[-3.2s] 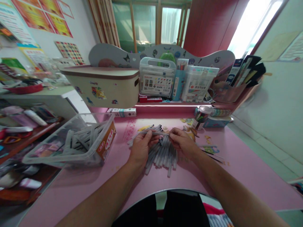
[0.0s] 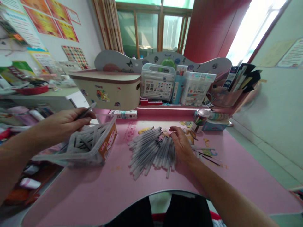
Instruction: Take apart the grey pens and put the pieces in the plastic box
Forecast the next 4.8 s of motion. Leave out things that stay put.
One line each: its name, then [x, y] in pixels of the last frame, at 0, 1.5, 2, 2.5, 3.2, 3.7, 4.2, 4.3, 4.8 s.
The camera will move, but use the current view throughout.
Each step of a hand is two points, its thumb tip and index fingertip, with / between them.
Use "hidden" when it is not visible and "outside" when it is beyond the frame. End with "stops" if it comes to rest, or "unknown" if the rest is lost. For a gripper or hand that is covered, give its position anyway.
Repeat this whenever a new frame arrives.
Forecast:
grey pen: hidden hidden [165, 157] [165, 130] [162, 129] [163, 131] [158, 139] stops
right hand: [173, 133]/[169, 129] [179, 128]/[176, 129] [177, 130]/[175, 134] [179, 129]/[177, 137] [172, 133]/[169, 140] [166, 139]/[163, 141] [161, 145]/[159, 148] [161, 145]/[161, 149] [164, 149]/[167, 157]

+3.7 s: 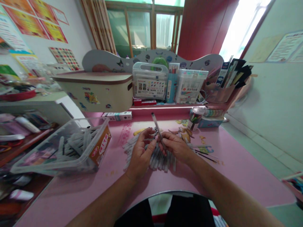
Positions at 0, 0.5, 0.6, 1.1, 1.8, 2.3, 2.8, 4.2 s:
grey pen: [158, 131] [153, 140] [153, 140] [153, 141] [153, 141] [148, 141] [145, 146] [149, 137]
left hand: [156, 141]/[154, 131] [155, 138]/[155, 138] [155, 139]/[155, 138] [157, 142]/[157, 142] [155, 139]/[155, 139] [150, 134]/[146, 129] [155, 141]/[156, 139] [151, 133]/[153, 135]
right hand: [161, 140]/[159, 142] [156, 147]/[155, 149] [156, 147]/[156, 150] [159, 150]/[163, 158] [156, 145]/[153, 152] [161, 136]/[160, 141] [163, 134]/[168, 145] [163, 139]/[164, 138]

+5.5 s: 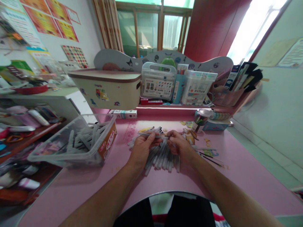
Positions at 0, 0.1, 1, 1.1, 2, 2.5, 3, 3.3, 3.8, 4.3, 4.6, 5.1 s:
grey pen: [155, 136] [155, 136] [151, 135] [149, 135] [135, 130] [150, 142] [161, 160] [159, 155] [135, 139] hidden hidden hidden
thin black pen refill: hidden hidden [164, 137] [163, 137] [164, 124] [162, 136] [154, 135] [147, 134] [132, 132] hidden hidden hidden
left hand: [157, 132]/[159, 135] [157, 133]/[159, 135] [150, 130]/[153, 132] [149, 130]/[152, 132] [146, 127]/[143, 127] [154, 136]/[156, 136] [167, 149]/[167, 142] [164, 145]/[166, 144] [145, 129]/[146, 145] unknown
right hand: [168, 138]/[168, 138] [170, 133]/[168, 140] [170, 141]/[172, 139] [172, 143]/[172, 138] [172, 131]/[174, 137] [168, 136]/[165, 134] [161, 148]/[158, 148] [172, 137]/[167, 140] [172, 134]/[171, 140] [174, 134]/[173, 136] [176, 132]/[174, 135] [179, 145]/[180, 147]

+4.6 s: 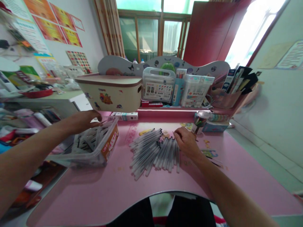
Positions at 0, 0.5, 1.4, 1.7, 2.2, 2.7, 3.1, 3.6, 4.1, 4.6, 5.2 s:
grey pen: hidden [178, 160] [168, 140] [158, 141] [157, 140] [158, 140] [156, 139] [156, 139] [156, 139] [153, 138] [159, 148]
left hand: [105, 122]/[100, 122] [136, 132]/[138, 130] [167, 142]/[165, 135] [158, 135]/[158, 137] [163, 139]/[163, 141] [163, 139]/[162, 143] [162, 139]/[161, 142] [161, 139]/[161, 143] [162, 138]/[161, 142] [154, 132]/[157, 137] [166, 141]/[169, 141]
right hand: [175, 133]/[174, 136] [179, 146]/[180, 148] [169, 140]/[170, 144] [163, 148]/[161, 148] [162, 145]/[158, 149] [163, 146]/[165, 151] [160, 145]/[160, 149] [163, 145]/[162, 152] [161, 144]/[160, 151] [167, 139]/[167, 144] [171, 133]/[174, 142]

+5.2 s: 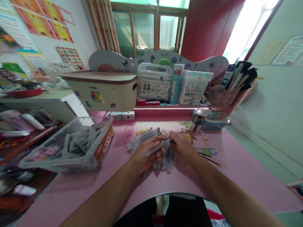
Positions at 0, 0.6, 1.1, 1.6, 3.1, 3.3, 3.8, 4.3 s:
grey pen: [157, 148] [155, 137] [154, 137] [155, 137] [154, 138] [147, 136] [145, 136] [153, 148]
thin black pen refill: hidden hidden hidden hidden hidden [159, 141] [159, 131] [165, 147]
left hand: [164, 141]/[167, 141] [158, 134]/[160, 136] [155, 133]/[157, 135] [155, 133]/[157, 136] [154, 133]/[157, 138] [143, 129]/[147, 131] [155, 133]/[153, 133] [154, 138]/[155, 140]
right hand: [169, 132]/[172, 141] [167, 133]/[170, 144] [167, 138]/[167, 139] [166, 136]/[166, 141] [165, 141]/[166, 142] [163, 142]/[166, 142] [170, 136]/[171, 134] [173, 143]/[170, 135]

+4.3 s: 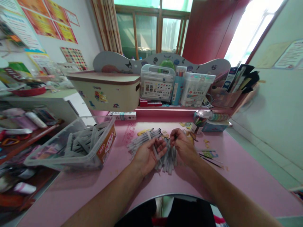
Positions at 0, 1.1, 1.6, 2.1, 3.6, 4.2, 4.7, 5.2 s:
grey pen: [154, 149] [157, 150] [99, 119] [90, 113] hidden hidden hidden hidden
thin black pen refill: [167, 148] [160, 169] [113, 139] hidden hidden hidden hidden hidden
left hand: [156, 139]/[157, 140] [162, 145]/[163, 141] [111, 119]/[112, 114] [93, 121]/[96, 118] [162, 138]/[161, 139] [162, 137]/[161, 138] [161, 138]/[160, 139] [158, 135]/[156, 132]
right hand: [174, 145]/[172, 137] [175, 135]/[170, 129] [176, 145]/[176, 145] [177, 146]/[178, 147] [162, 146]/[161, 150] [161, 146]/[159, 151] [161, 145]/[159, 151] [162, 145]/[159, 146]

